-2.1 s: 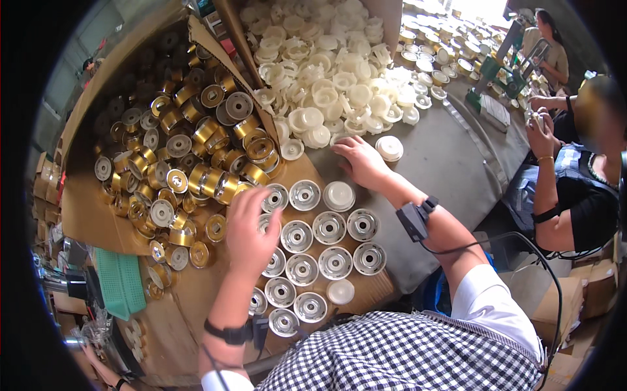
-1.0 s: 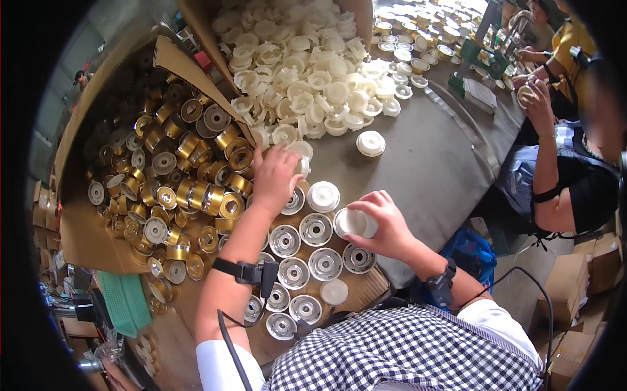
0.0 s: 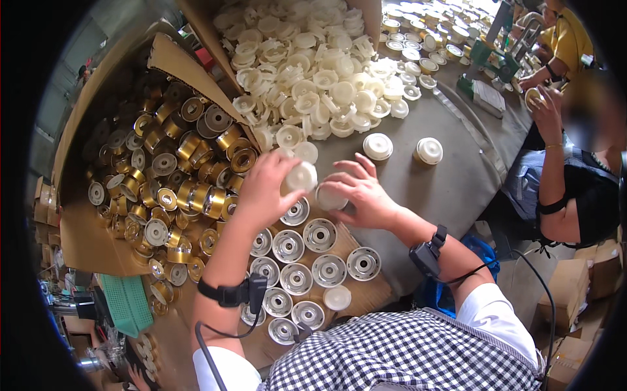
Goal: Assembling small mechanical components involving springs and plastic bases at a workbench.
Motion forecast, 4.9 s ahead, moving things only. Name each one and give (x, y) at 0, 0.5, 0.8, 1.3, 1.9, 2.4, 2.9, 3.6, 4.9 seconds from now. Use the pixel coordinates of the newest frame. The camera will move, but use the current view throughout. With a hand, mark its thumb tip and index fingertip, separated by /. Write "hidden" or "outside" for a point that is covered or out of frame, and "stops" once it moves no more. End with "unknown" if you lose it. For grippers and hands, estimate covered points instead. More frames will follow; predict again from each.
metal cup with white plastic insert: (331, 196) (401, 127) stops
round metal cup: (294, 209) (296, 209) (307, 203) (314, 198) (388, 158) (396, 156) stops
round metal cup: (319, 235) (319, 235) (319, 235) (319, 234) (417, 147) stops
round metal cup: (363, 264) (363, 264) (363, 264) (363, 264) (363, 264) (363, 264) (363, 264) (363, 264) (434, 169)
round metal cup: (329, 271) (329, 271) (329, 271) (329, 271) (329, 271) (329, 271) (329, 271) (329, 271) (388, 183)
white plastic insert: (301, 178) (297, 207) (309, 200) (315, 195) (388, 156) (396, 154) stops
left hand: (300, 194)/(298, 162) (298, 222)/(293, 194) (310, 215)/(304, 188) (315, 210)/(310, 183) (392, 168)/(381, 143) (348, 144)/(354, 128) (323, 175)/(328, 156) (317, 201)/(307, 173) (385, 201)/(382, 154)
right hand: (336, 214)/(324, 186) (360, 150)/(362, 127) (302, 164)/(304, 136) (320, 252)/(311, 220) (410, 154)/(420, 131) (374, 123)/(371, 113) (368, 167)/(365, 161) (379, 230)/(384, 202) (424, 188)/(436, 155)

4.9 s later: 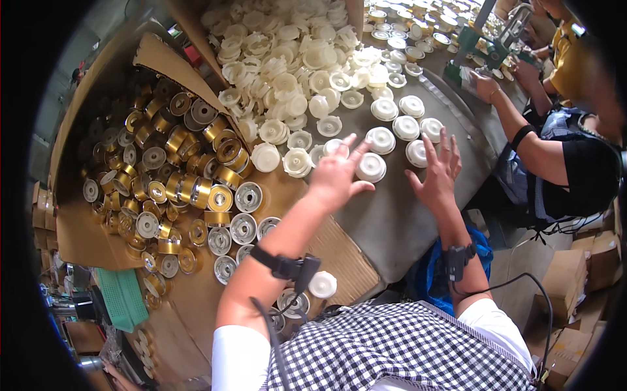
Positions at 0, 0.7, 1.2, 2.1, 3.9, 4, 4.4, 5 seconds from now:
round metal cup: (281, 266) (281, 266) (281, 266) (283, 236) (369, 192) stops
round metal cup: hidden hidden (216, 290) (216, 290) (216, 290) (216, 290) (216, 290) (238, 279)
white plastic insert: (322, 284) (326, 258) (307, 253) (416, 174) stops
white plastic insert: (337, 151) (337, 151) (337, 151) (337, 151) (340, 239) (340, 240) (294, 256) (250, 264)
left hand: (370, 187)/(365, 139) (305, 181)/(307, 167) (249, 218)/(252, 197) (276, 232)/(277, 219) (305, 216)/(297, 186) (301, 216)/(291, 185) (249, 266)/(226, 235) (280, 300)/(262, 275)
right hand: (411, 174)/(422, 139) (324, 271)/(312, 243) (312, 269)/(297, 243) (323, 189)/(303, 173) (347, 243)/(346, 215) (349, 245)/(347, 216) (311, 261)/(297, 228) (274, 266)/(249, 249)

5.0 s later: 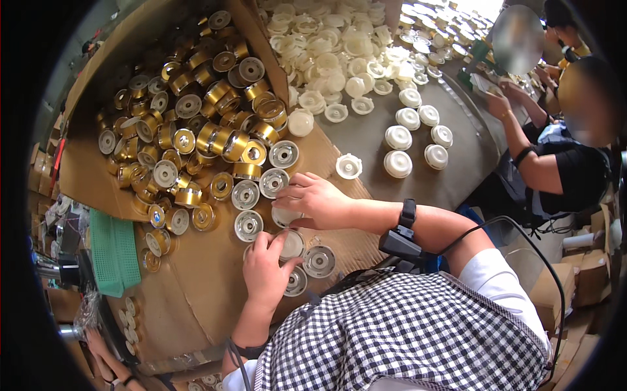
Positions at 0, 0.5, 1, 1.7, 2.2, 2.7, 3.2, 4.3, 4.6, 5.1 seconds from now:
round metal cup: (285, 213) (395, 165) (421, 149) hidden hidden hidden hidden hidden hidden hidden
round metal cup: (288, 244) (303, 225) (371, 173) hidden hidden (375, 151) stops
round metal cup: (318, 261) (318, 261) (318, 261) (318, 261) (318, 261) (323, 260) (339, 202) (362, 206) (388, 178) (410, 154)
white plastic insert: (285, 212) (373, 165) (392, 152) hidden hidden hidden hidden hidden hidden hidden
white plastic insert: (349, 166) (349, 166) (349, 166) (349, 166) (349, 166) (349, 166) (349, 166) (349, 166) (349, 166) (324, 152)
gold metal cup: hidden hidden hidden hidden (247, 174) (248, 171) (274, 178) (296, 201) stops
left hand: (300, 263)/(285, 234) (302, 243)/(300, 212) (364, 191)/(370, 164) (405, 193)/(405, 183) (422, 225)/(421, 207) (252, 177)/(240, 160) (281, 181)/(264, 167) (303, 184)/(288, 188) (315, 177)/(307, 167) (353, 145)/(364, 137)
right hand: (298, 227)/(277, 205) (374, 182)/(365, 156) (387, 169)/(387, 142) (302, 113)/(298, 101) (318, 134)/(317, 128) (339, 269)/(307, 250) (349, 219)/(329, 183) (367, 223)/(361, 196) (388, 194)/(387, 169) (404, 166)/(409, 143)

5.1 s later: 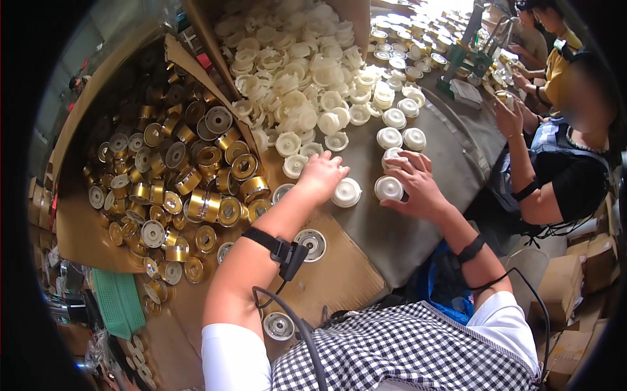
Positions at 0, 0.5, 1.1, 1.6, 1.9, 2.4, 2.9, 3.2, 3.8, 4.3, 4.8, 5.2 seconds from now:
round metal cup: (283, 195) (283, 195) (283, 195) (291, 197) (291, 201) (300, 206) (377, 168) (396, 149) (398, 149) (398, 149) (398, 149) hidden
round metal cup: (310, 245) (310, 245) (310, 245) (310, 245) (307, 244) (334, 219) (401, 176) (417, 150) (420, 149) (420, 149) hidden hidden
white plastic insert: (295, 189) (262, 189) (282, 197) (290, 197) (290, 200) (300, 205) (377, 168) (396, 148) (398, 149) (398, 149) (398, 149) hidden
left hand: (332, 181)/(343, 171) (269, 200)/(258, 176) (292, 207)/(279, 179) (294, 207)/(287, 183) (294, 210)/(288, 186) (301, 218)/(296, 192) (376, 178)/(375, 154) (396, 160)/(393, 137) (320, 273)/(321, 240) (256, 295)/(250, 277) (273, 300)/(265, 279) (266, 311)/(256, 297)
right hand: (385, 200)/(388, 175) (311, 170)/(293, 156) (332, 220)/(317, 210) (342, 261)/(333, 231) (310, 259)/(308, 226) (334, 241)/(325, 206) (395, 194)/(400, 162) (410, 166)/(416, 139) (434, 99)/(430, 91) (403, 87)/(409, 87) (358, 88)/(373, 93) (338, 105)/(354, 103)

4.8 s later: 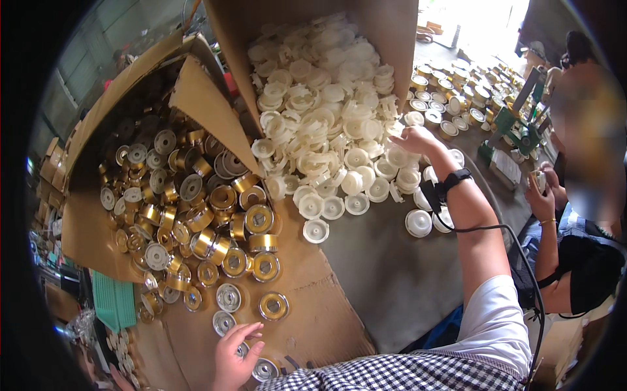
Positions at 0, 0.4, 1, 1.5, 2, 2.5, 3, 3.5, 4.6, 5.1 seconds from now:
round metal cup: (264, 370) (264, 370) (264, 370) (264, 370) (274, 352) (290, 341) (330, 323) (409, 256) hidden (404, 259)
round metal cup: hidden (237, 353) (237, 353) (237, 353) (249, 334) (268, 321) (318, 345) stops
round metal cup: (224, 324) (224, 324) (224, 324) (224, 324) (224, 324) (224, 324) (224, 299) (250, 300) (305, 325) (303, 323)
round metal cup: (228, 297) (228, 297) (228, 297) (228, 297) (228, 297) (228, 297) (228, 297) (228, 297) (304, 299) (305, 295)
left hand: (262, 347)/(258, 326) (253, 357)/(246, 343) (254, 370)/(235, 355) (282, 374)/(229, 345) (298, 363)/(252, 322) (302, 352)/(251, 311) (237, 300)/(215, 281) (251, 288)/(243, 267) (314, 293)/(307, 271) (359, 242)/(377, 221)
right hand: (389, 140)/(404, 146) (365, 157)/(383, 156) (330, 188)/(346, 165) (350, 182)/(357, 162) (325, 300)/(321, 287) (303, 349)/(289, 325) (332, 340)/(319, 321) (390, 259)/(398, 237) (403, 240)/(407, 224) (387, 309)/(380, 293)

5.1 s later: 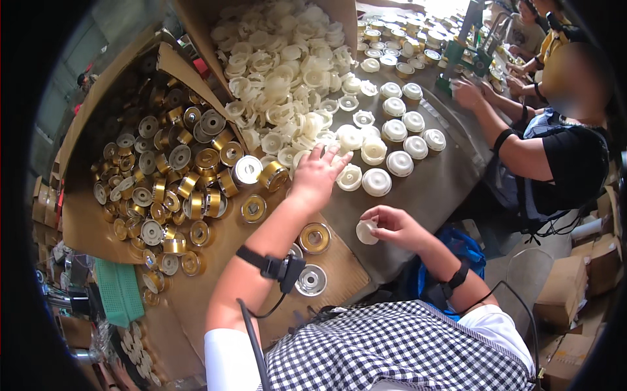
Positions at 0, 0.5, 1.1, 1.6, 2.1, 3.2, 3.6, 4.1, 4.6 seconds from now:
round metal cup: (311, 280) (311, 280) (311, 280) (311, 280) (311, 280) (314, 277) (331, 272) (384, 242) (417, 173)
round metal cup: (291, 257) (289, 256) (289, 256) (289, 256) (286, 257) (290, 256) (306, 251) (361, 225) (392, 174)
round metal cup: (287, 226) (289, 224) (286, 225) (285, 224) (285, 224) (283, 223) (297, 220) (356, 193) (387, 146)
gold metal cup: (315, 238) (315, 238) (315, 238) (315, 238) (315, 238) (313, 204) (306, 193) (312, 189) (312, 189)
left hand: (333, 176)/(345, 153) (288, 225)/(266, 198) (279, 266)/(260, 244) (300, 265)/(279, 242) (281, 269)/(258, 247) (319, 300)/(293, 234) (335, 289)/(314, 234) (378, 258)/(372, 208) (405, 200)/(400, 157)
right hand: (372, 235)/(362, 220) (373, 237)/(372, 205) (304, 242)/(296, 211) (342, 193)/(339, 169) (315, 269)/(307, 248) (321, 228)/(290, 196) (318, 209)/(291, 184) (372, 269)/(393, 219) (399, 190)/(436, 148)

